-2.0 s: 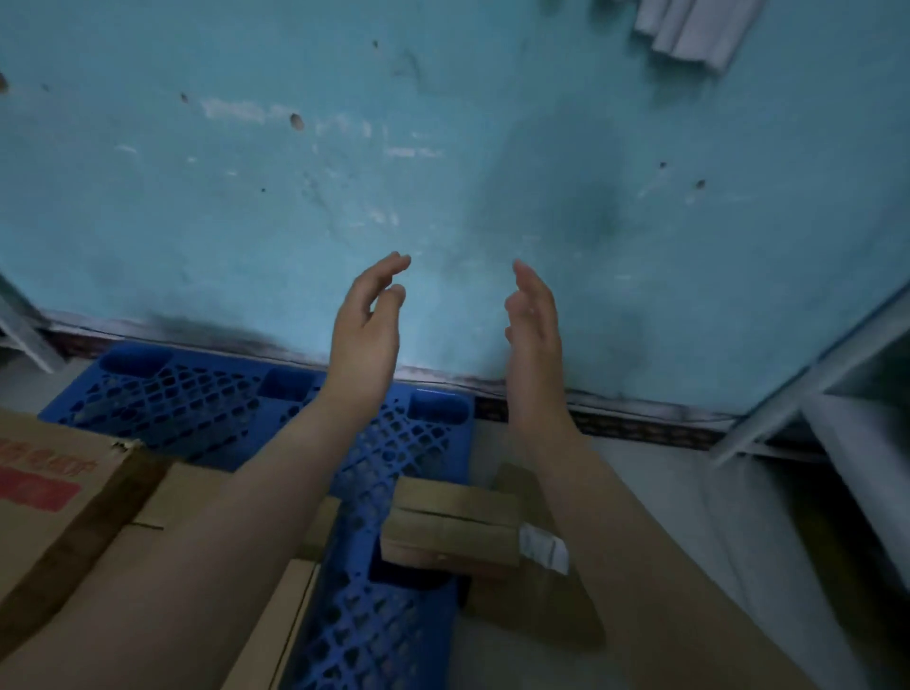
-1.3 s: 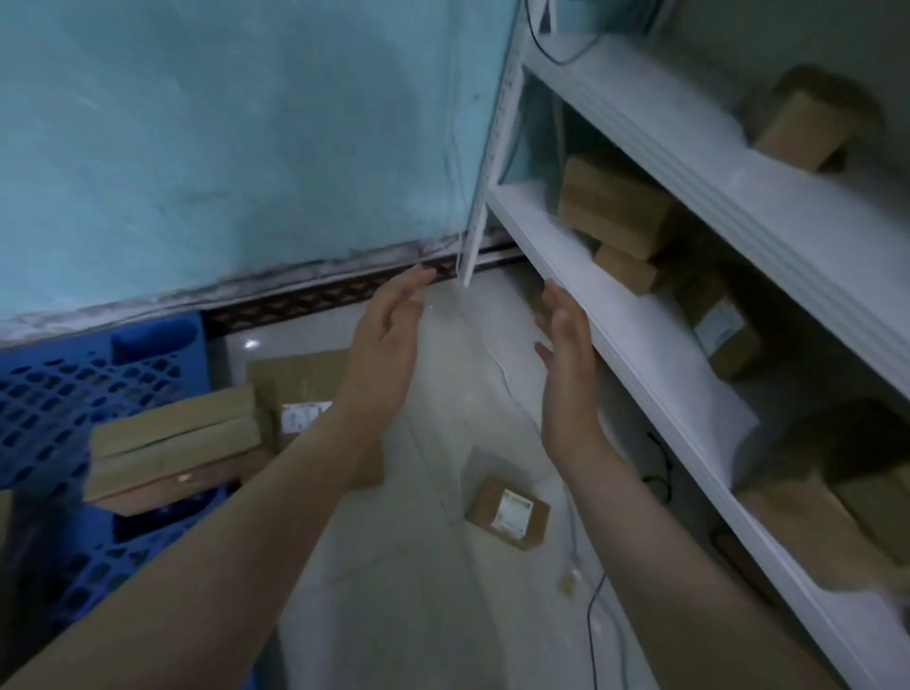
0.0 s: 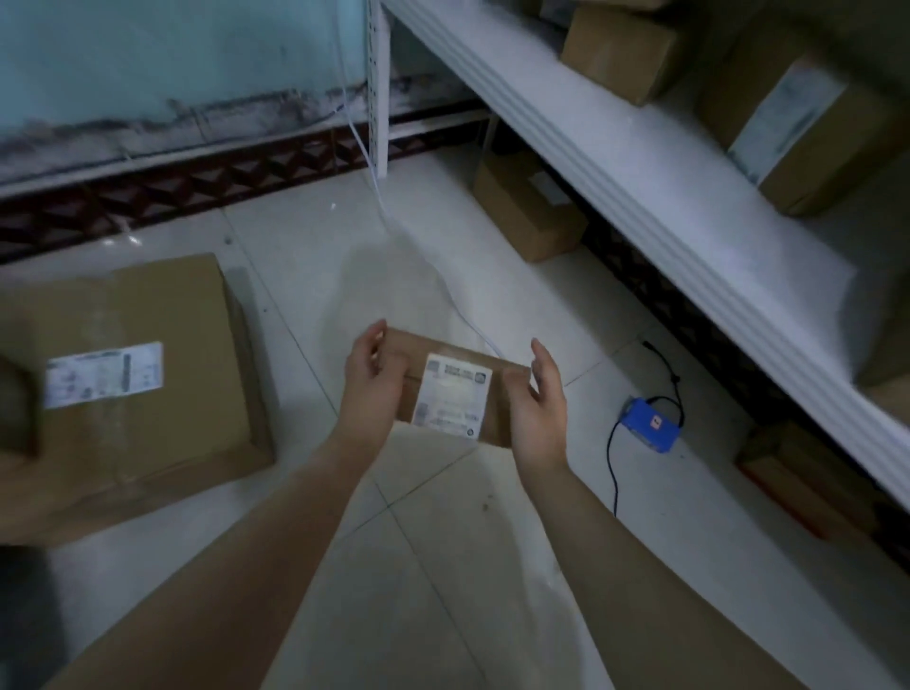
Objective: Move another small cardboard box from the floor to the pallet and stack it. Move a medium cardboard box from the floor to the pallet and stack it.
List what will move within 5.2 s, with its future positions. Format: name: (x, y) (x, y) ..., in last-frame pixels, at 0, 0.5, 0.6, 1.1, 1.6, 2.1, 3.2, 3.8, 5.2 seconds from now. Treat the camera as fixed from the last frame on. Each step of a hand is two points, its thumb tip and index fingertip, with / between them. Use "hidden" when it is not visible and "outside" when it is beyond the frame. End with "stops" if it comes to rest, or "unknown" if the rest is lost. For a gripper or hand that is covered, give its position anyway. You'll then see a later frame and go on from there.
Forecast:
small cardboard box with white label: (452, 390) hidden hidden hidden hidden hidden outside outside outside

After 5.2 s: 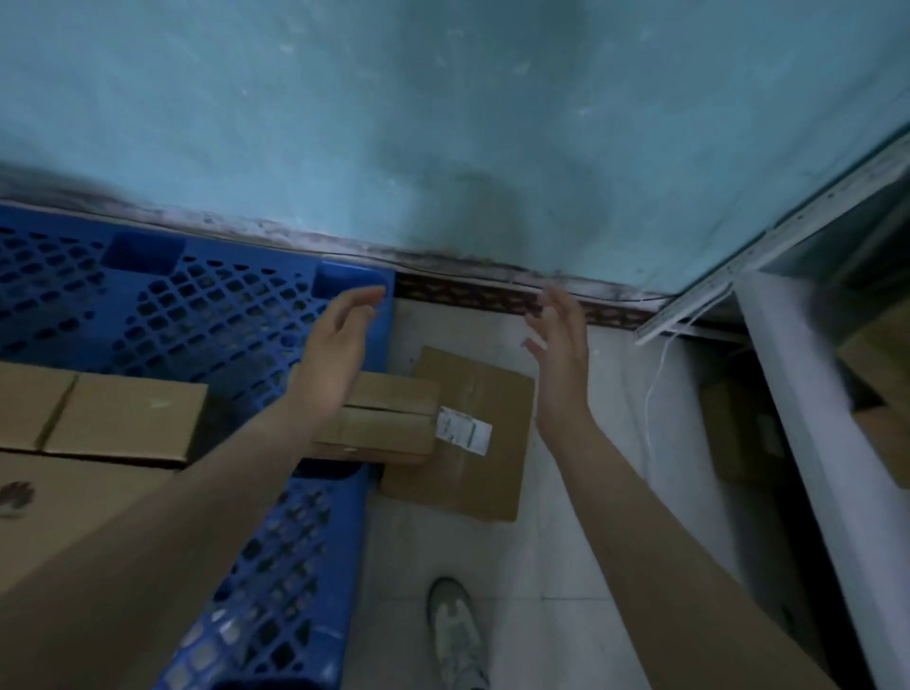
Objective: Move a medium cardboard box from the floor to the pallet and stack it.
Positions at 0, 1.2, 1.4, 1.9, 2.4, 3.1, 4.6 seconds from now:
medium CHANDO cardboard box: (462, 434) (462, 434) (463, 429) (477, 424) (511, 334) (221, 384) (120, 536)
left hand: (366, 304)/(387, 291) (427, 400)/(411, 390) (421, 404)/(400, 391) (449, 391)/(424, 377) (478, 312)/(420, 271) outside outside
right hand: (547, 310)/(545, 287) (519, 404)/(518, 393) (513, 405)/(516, 395) (528, 410)/(546, 415) (589, 332)/(623, 332) (298, 423)/(402, 374) outside/(28, 532)

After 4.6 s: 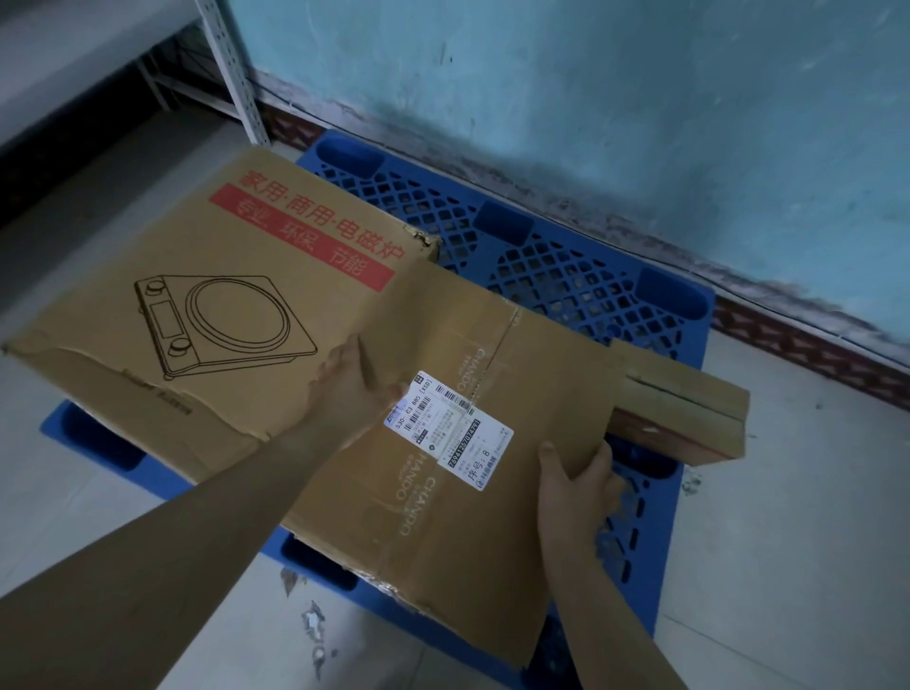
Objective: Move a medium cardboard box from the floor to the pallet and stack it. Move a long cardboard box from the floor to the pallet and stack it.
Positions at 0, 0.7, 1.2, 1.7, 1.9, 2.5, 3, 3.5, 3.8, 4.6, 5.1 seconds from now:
long cardboard box with dark center seam: (671, 404) (671, 404) (671, 404) (673, 399) (675, 408) (753, 264) (596, 230) (541, 274) (533, 284) stops
left hand: (409, 382)/(355, 330) (423, 350)/(398, 315) (659, 242)/(666, 249) (638, 345)/(615, 336) (643, 361)/(613, 340) (703, 195)/(679, 166) (537, 145)/(503, 118) (470, 247)/(456, 209) (447, 241)/(440, 223) (407, 268)/(409, 269) (423, 249)/(424, 242)
right hand: (547, 440)/(602, 439) (619, 429)/(634, 413) (801, 354)/(804, 340) (771, 388)/(771, 380) (739, 409)/(742, 412) (817, 279)/(812, 290) (678, 250)/(687, 254) (617, 306)/(631, 294) (608, 324)/(619, 317) (621, 325)/(604, 334) (633, 331)/(632, 325)

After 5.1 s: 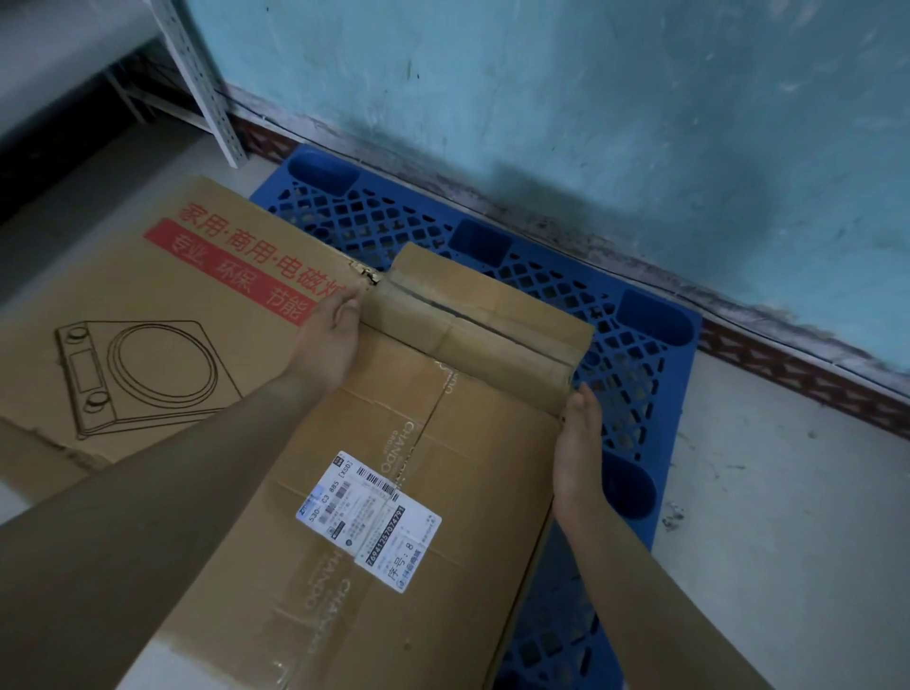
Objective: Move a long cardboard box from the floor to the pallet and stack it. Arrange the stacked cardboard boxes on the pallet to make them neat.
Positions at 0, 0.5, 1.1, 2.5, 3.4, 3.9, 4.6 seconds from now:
flat Huawei cardboard box: (503, 528) (503, 528) (503, 528) (391, 552) (386, 574) (371, 602) (337, 630)
left hand: (352, 300)/(359, 288) (284, 384)/(310, 371) (43, 596)/(96, 599) (231, 606)/(200, 583) (229, 613)/(204, 573) (213, 642)/(192, 595) (198, 647)/(206, 594)
right hand: (580, 392)/(584, 379) (631, 485)/(633, 435) outside outside outside outside outside

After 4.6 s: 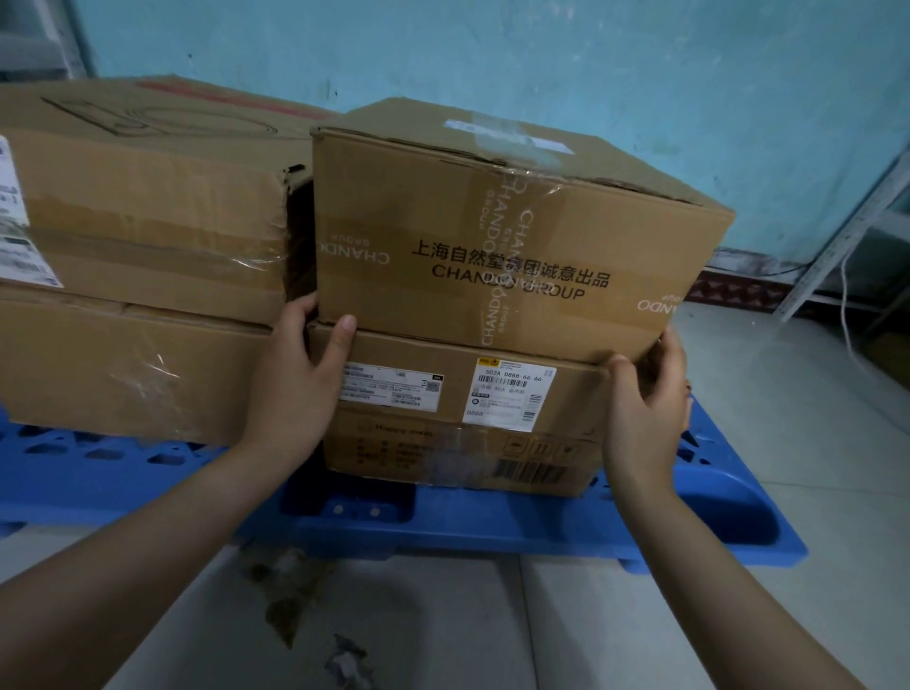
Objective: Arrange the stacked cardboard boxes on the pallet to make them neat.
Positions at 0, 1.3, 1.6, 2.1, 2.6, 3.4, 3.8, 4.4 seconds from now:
flat Huawei cardboard box: (476, 388) (476, 384) (476, 384) (476, 384) (476, 384) (476, 384) (476, 384) (502, 388)
large induction cooker box with red print: (149, 199) (149, 199) (149, 199) (149, 199) (224, 225) (153, 219) (119, 207) (119, 207)
left hand: (355, 314)/(333, 290) (184, 194)/(193, 145) (3, 242)/(13, 213) outside outside outside (138, 316)/(75, 284) (283, 378)/(216, 343)
right hand: (624, 354)/(653, 311) (645, 330)/(685, 287) (424, 308)/(425, 261) (217, 305)/(218, 220) (208, 318)/(270, 220) (198, 339)/(270, 247) (335, 385)/(326, 304) (602, 402)/(691, 392)

